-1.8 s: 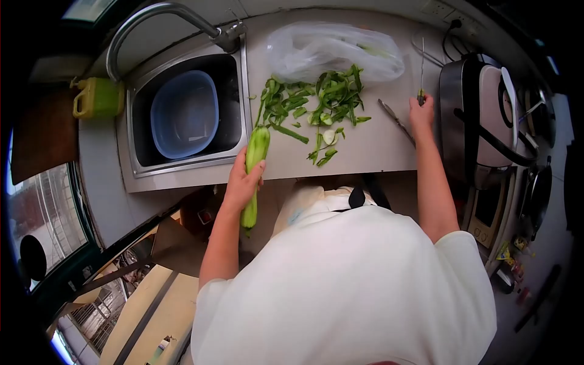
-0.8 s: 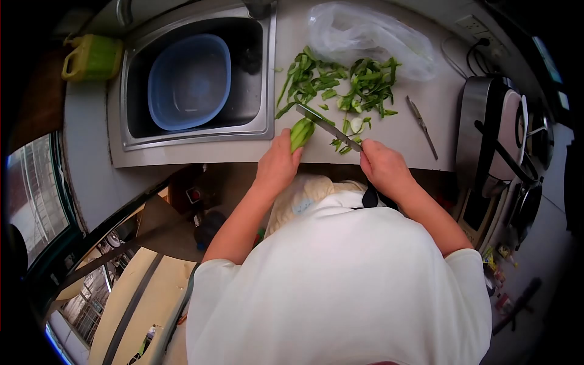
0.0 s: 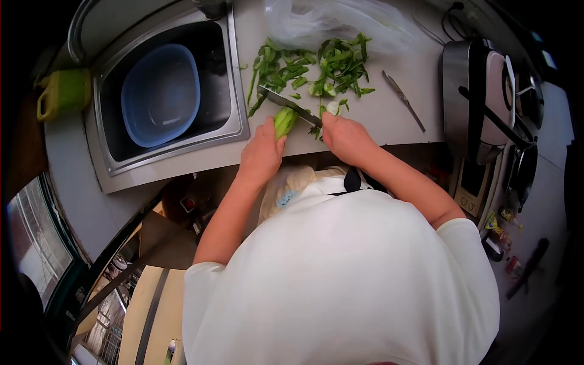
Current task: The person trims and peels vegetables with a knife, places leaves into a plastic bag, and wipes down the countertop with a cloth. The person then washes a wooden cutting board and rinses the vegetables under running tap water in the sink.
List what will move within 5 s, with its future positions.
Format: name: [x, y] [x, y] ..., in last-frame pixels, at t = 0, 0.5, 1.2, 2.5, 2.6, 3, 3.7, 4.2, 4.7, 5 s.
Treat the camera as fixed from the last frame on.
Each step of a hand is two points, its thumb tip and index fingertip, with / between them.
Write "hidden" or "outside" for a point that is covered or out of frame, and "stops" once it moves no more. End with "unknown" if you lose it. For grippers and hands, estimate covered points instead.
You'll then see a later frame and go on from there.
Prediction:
thick peeled green gourd: [282, 125] [258, 118] [248, 129] [281, 142] [280, 141] [287, 122] [243, 141] [292, 107] [287, 157] [287, 173]
peeled green gourd: hidden hidden hidden hidden hidden hidden hidden hidden [395, 24] [334, 30]
cleaver with green-black handle: [292, 107] [290, 104] [300, 91] [301, 105] [304, 106] [291, 104] [359, 85] [364, 89] [370, 90] [370, 90]
translucent plastic bag: [339, 25] [339, 25] [339, 25] [339, 25] [339, 25] [339, 25] [339, 25] [339, 25] [322, 32] [336, 21]
left hand: [283, 139]/[271, 119] [269, 126]/[252, 107] [257, 141]/[232, 126] [289, 132]/[275, 135] [288, 131]/[275, 134] [290, 132]/[277, 132] [258, 121]/[249, 116] [323, 101]/[314, 90] [314, 141]/[303, 136] [304, 158]/[292, 153]
right hand: [327, 132]/[331, 127] [336, 133]/[339, 130] [334, 122]/[341, 120] [342, 132]/[345, 128] [347, 133]/[350, 130] [329, 128]/[331, 124] [390, 119]/[392, 98] [408, 90]/[417, 74] [378, 45]/[369, 32] [388, 28]/[384, 21]

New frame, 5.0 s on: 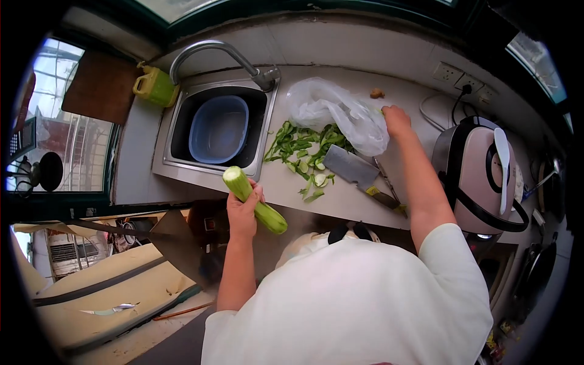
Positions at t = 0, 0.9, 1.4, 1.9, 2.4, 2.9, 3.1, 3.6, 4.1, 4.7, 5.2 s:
thick peeled green gourd: [255, 200] [226, 144] [226, 135] stops
peeled green gourd: [326, 117] [239, 133] [228, 130] stops
cleaver with green-black handle: [358, 173] [358, 173] [358, 173] [356, 170] [336, 150] [390, 125] [410, 127] [404, 123] stops
translucent plastic bag: [338, 111] [338, 111] [338, 111] [338, 111] [338, 111] [338, 111] [338, 111] [341, 110] [332, 81] [326, 96] [326, 96]
left hand: [258, 188]/[252, 183] [217, 126]/[221, 124] [213, 126]/[214, 126] [230, 130]/[228, 127] [260, 158]/[256, 153] [264, 160]/[259, 151] [273, 154]/[272, 147] [297, 112]/[294, 112] [281, 80]/[284, 80] [299, 126]/[296, 115] [283, 164]/[283, 126]
right hand: [387, 119]/[387, 112] [234, 150]/[238, 138] [321, 179]/[326, 171] [376, 203]/[378, 187] [347, 190]/[353, 180] [377, 166]/[391, 162] [402, 156]/[414, 153] [390, 129]/[394, 129] [394, 107]/[392, 106] [334, 121]/[345, 127] [329, 165]/[342, 135]

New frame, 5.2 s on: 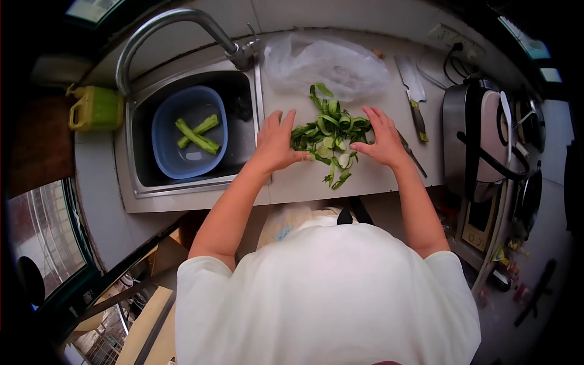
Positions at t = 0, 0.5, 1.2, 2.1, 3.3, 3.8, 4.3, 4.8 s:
translucent plastic bag: [326, 66] [326, 66] [317, 60] [312, 71] [319, 69] stops
pile of green vegetable peels: [330, 137] [333, 134] [356, 72] [305, 58] [312, 56] stops
left hand: [304, 157]/[292, 111] [333, 144]/[332, 135] [293, 76]/[294, 78] [274, 95]/[274, 97] [313, 177]/[312, 165] [329, 177]/[328, 170] [316, 169]/[313, 151] [297, 174]/[296, 159]
right hand: [356, 145]/[365, 109] [331, 144]/[327, 120] [362, 73]/[361, 60] [312, 67]/[301, 49] [345, 169]/[344, 145] [350, 157]/[346, 149] [336, 160]/[341, 142] [334, 146]/[329, 141]

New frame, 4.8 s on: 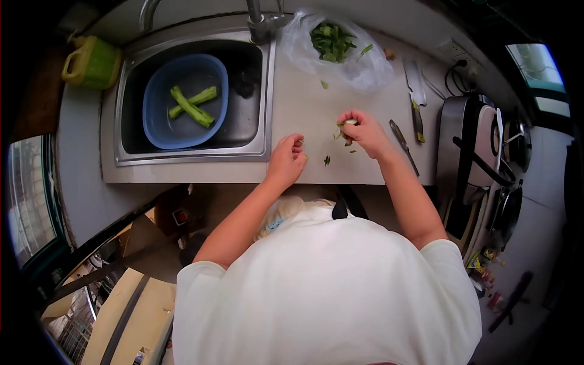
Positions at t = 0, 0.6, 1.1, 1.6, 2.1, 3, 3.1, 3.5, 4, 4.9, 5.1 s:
stained brown cloth: hidden hidden [348, 78] [350, 81] [352, 91] stops
left hand: [301, 153]/[301, 138] [315, 166]/[318, 152] [321, 162]/[324, 159] [321, 168]/[322, 159] [304, 157]/[305, 142] [326, 160]/[327, 159] [326, 161]/[327, 160] [339, 132]/[337, 128] [353, 65]/[353, 65] [333, 102]/[330, 98] [328, 102]/[326, 100]
right hand: [343, 130]/[339, 124] [330, 100]/[330, 96] [356, 78]/[356, 78] [352, 90]/[352, 88] [352, 118]/[349, 113] [351, 150]/[350, 145] [352, 148]/[351, 144] [363, 114]/[364, 108] [351, 134]/[349, 126] [355, 151]/[355, 149] [364, 140]/[365, 136]

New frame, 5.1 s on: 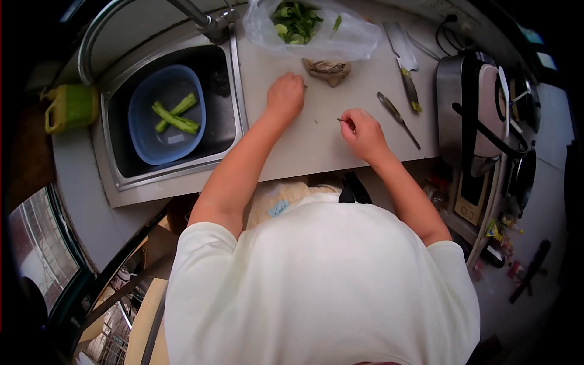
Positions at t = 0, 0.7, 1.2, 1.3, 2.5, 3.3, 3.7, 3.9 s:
slim metal peeler knife: [399, 120] [397, 112] [352, 114] [293, 117] [131, 108] [117, 121] [130, 122] [146, 125]
left hand: [302, 87]/[299, 86] [295, 40]/[304, 36] [330, 130]/[330, 120] [304, 110]/[311, 108] [122, 88]/[125, 86] [116, 110]/[123, 100] [122, 109]/[125, 101] [138, 110]/[138, 107]
right hand: [346, 122]/[346, 118] [405, 120]/[408, 115] [361, 130]/[364, 125] [312, 134]/[310, 121] [146, 112]/[151, 120] [149, 120]/[152, 124] [144, 114]/[145, 117] [111, 96]/[111, 101]

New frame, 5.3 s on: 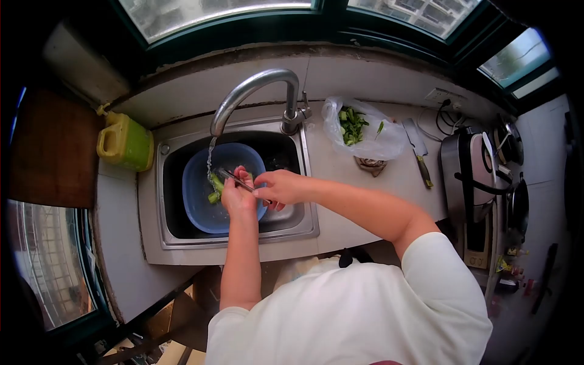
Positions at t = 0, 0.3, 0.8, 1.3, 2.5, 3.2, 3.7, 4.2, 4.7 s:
slim metal peeler knife: [241, 182] [249, 182] [352, 56] [352, 53] [371, 56] stops
translucent plastic bag: [363, 130] [363, 130] [363, 130] [363, 130] [390, 147] [294, 199] [282, 204] [269, 209] [260, 224]
stained brown cloth: [370, 165] [370, 165] [370, 165] [370, 165] [370, 165] [388, 151] [430, 152] [388, 140] [347, 121]
left hand: [228, 178]/[232, 170] [222, 185]/[227, 176] [239, 223]/[239, 216] [268, 226]/[266, 220] [391, 125]/[385, 108] [283, 201]/[273, 177] [269, 201]/[258, 182] [257, 213]/[245, 191] [255, 235]/[237, 216]
right hand: [256, 194]/[256, 192] [284, 185]/[276, 182] [390, 62]/[386, 58] [388, 63]/[386, 57] [405, 141]/[398, 127] [408, 137]/[406, 140] [438, 132]/[437, 136] [405, 118]/[402, 109] [327, 124]/[329, 109]

